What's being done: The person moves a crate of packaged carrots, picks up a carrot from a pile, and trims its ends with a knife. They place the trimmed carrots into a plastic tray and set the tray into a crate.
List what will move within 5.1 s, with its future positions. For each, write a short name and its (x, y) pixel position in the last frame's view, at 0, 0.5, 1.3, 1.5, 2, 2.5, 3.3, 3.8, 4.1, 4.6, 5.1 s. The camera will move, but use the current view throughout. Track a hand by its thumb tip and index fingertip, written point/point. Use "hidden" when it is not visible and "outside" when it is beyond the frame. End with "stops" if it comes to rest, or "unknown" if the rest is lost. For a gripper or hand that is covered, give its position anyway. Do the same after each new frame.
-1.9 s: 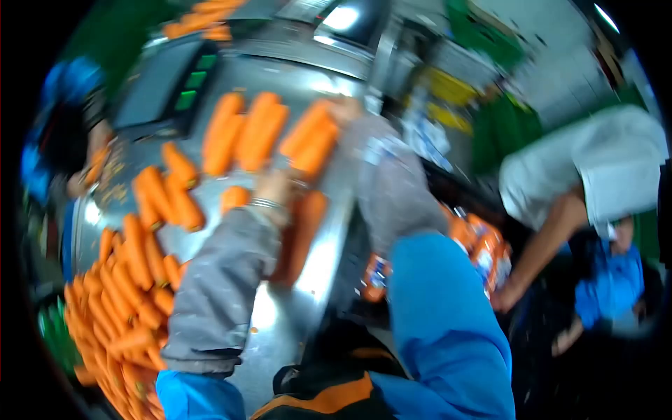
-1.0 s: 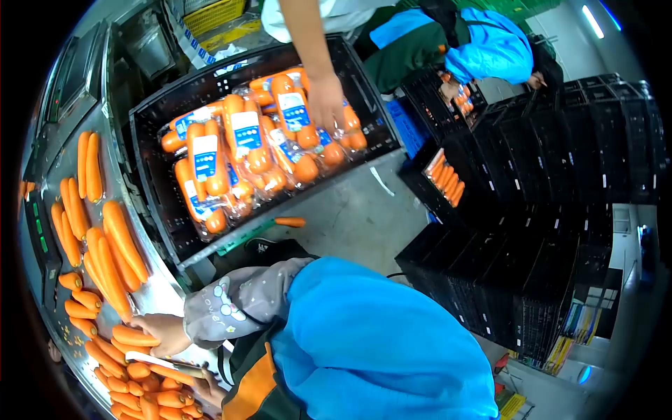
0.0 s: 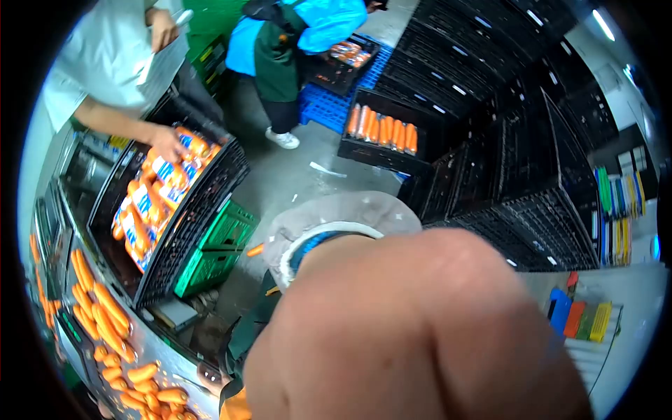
empty black crate: (546, 178) (546, 178) (541, 192) (535, 191) (553, 217) (553, 225) (548, 231) (564, 223) (561, 214) (562, 193) hidden
left hand: (221, 363)/(201, 357) (257, 290)/(248, 272) (549, 159)/(546, 146) (529, 159)/(530, 160) (547, 223)/(545, 196) (520, 203)/(516, 196) (541, 138)/(537, 132) (568, 143)/(565, 136) (553, 138)/(550, 124) (387, 196)/(379, 189) (366, 200)/(350, 193)
right hand: outside (574, 338)/(567, 346) (593, 230)/(589, 231) (591, 225)/(584, 231) (594, 264)/(587, 268) (596, 261)/(589, 263) (597, 256)/(591, 259) (600, 255)/(595, 258) (590, 264)/(592, 260) (587, 151)/(587, 150) (500, 80)/(489, 70)

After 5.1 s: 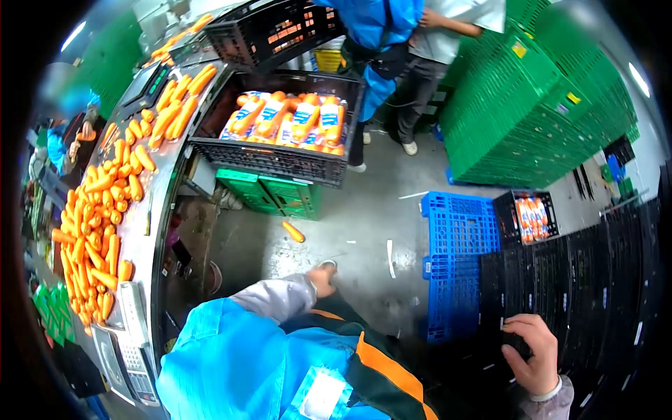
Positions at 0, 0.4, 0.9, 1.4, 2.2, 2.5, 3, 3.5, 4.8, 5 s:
black crate of packaged carrots: (284, 124) (279, 123) (289, 135) (283, 135) (304, 122) (311, 118) (306, 133) (301, 128) (411, 178) (421, 226)
left hand: (334, 288)/(334, 272) (232, 130)/(222, 121) (216, 116)/(209, 107) (218, 112)/(213, 109) (262, 80)/(259, 78) (271, 69)/(268, 68) (266, 59)/(264, 60) (260, 63)/(259, 63) (355, 88)/(348, 85) (414, 132)/(407, 128)
right hand: (509, 350)/(512, 330) (417, 202)/(415, 194) (347, 117)/(355, 122) (350, 117)/(352, 130) (341, 126)/(346, 139) (334, 136)/(338, 150) (295, 180)/(295, 188) (287, 193)/(295, 201) (466, 262)/(462, 273) (441, 322)/(435, 328)

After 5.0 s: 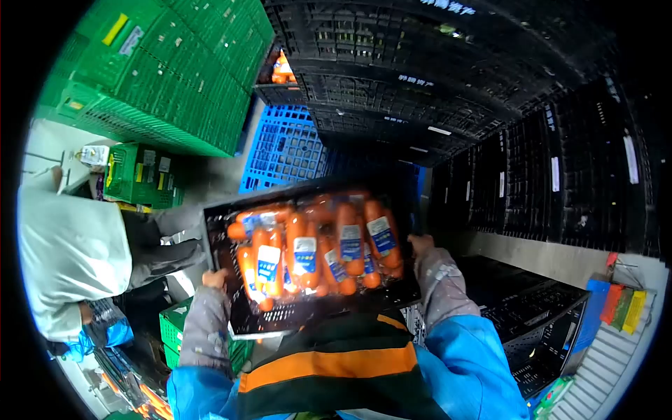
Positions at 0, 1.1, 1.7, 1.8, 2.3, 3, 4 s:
black crate of packaged carrots: (313, 254) (365, 216) (371, 198) (367, 195) (371, 190) stops
left hand: (225, 270)/(222, 278) (303, 186)/(299, 193) (309, 181)/(298, 173) (305, 189)/(297, 185) (259, 247)/(257, 247) (231, 245)/(231, 248) (214, 236)/(212, 233)
right hand: (409, 238)/(413, 241) (434, 235)/(435, 239) (446, 217)/(460, 208) (433, 215)/(443, 204) (219, 12)/(212, 13) outside outside

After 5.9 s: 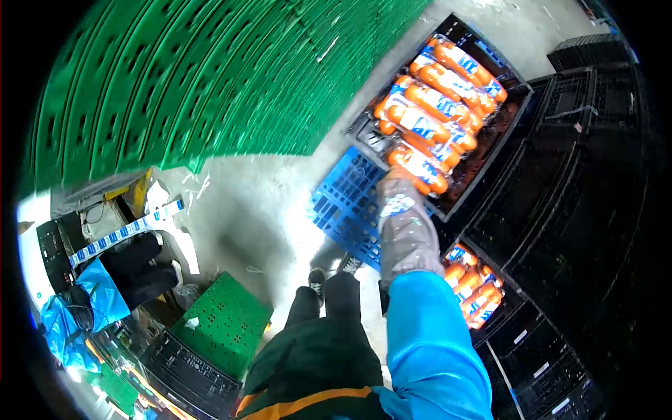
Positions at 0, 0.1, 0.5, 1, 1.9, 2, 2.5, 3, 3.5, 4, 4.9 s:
black crate of packaged carrots: hidden (421, 138) (336, 223) (311, 248) (327, 311) (372, 307) (466, 267) (463, 276) (426, 281) hidden hidden

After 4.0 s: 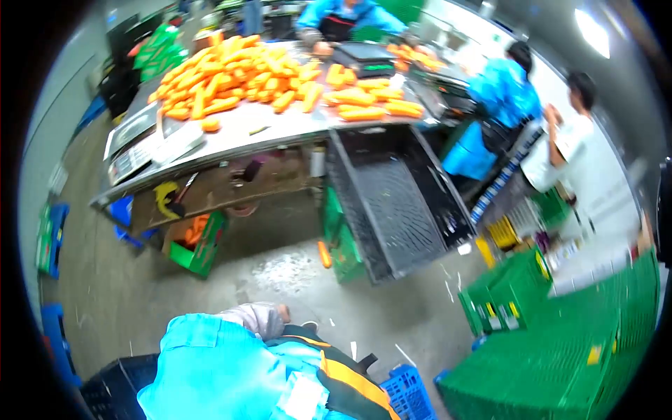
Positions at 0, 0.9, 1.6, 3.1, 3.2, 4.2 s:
small knife: (258, 130) (258, 130) (274, 115) (232, 95) (230, 98) (304, 97)
carrot: hidden (222, 84) (220, 87) (220, 89) (221, 90) (275, 115)
left hand: (283, 319)/(281, 318) (226, 240)/(223, 244) (214, 105)/(217, 100) (231, 95)/(230, 94) (231, 95)/(230, 94) (275, 95)/(267, 95)
right hand: (368, 389)/(368, 389) (283, 143)/(281, 133) (271, 118)/(276, 120) (244, 89)/(240, 87) (243, 92)/(240, 91) (291, 106)/(293, 109)

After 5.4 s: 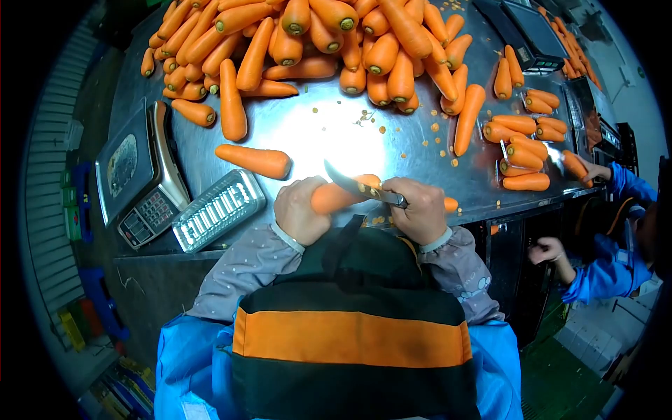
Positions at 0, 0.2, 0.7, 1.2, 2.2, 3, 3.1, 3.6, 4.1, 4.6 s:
small knife: (365, 189) (399, 170) (424, 187) (412, 194) (353, 148) (385, 161) (387, 162) (511, 186) (431, 144) (403, 194)
carrot: (425, 203) (425, 203) (425, 203) (425, 203) (425, 203) (425, 203) (425, 203) (425, 203) (425, 203) (410, 197)
long carrot: (344, 193) (340, 193) (134, 154) (133, 163) (304, 149) (344, 167) (349, 170) (477, 169) (412, 147) (399, 148)
left hand: (326, 203)/(328, 193) (324, 205)/(324, 195) (133, 169)/(131, 155) (92, 186)/(84, 161) (295, 179)/(289, 151) (187, 251)/(189, 249) (188, 251)/(188, 250) (349, 162)/(349, 160) (354, 172)/(366, 166) (349, 173)/(356, 165)
right hand: (396, 192)/(388, 189) (414, 186)/(409, 183) (413, 203)/(413, 200) (414, 203)/(414, 198) (324, 206)/(327, 156) (360, 201)/(359, 175) (364, 202)/(364, 176) (468, 210)/(482, 180) (439, 174)/(437, 143) (413, 214)/(417, 187)

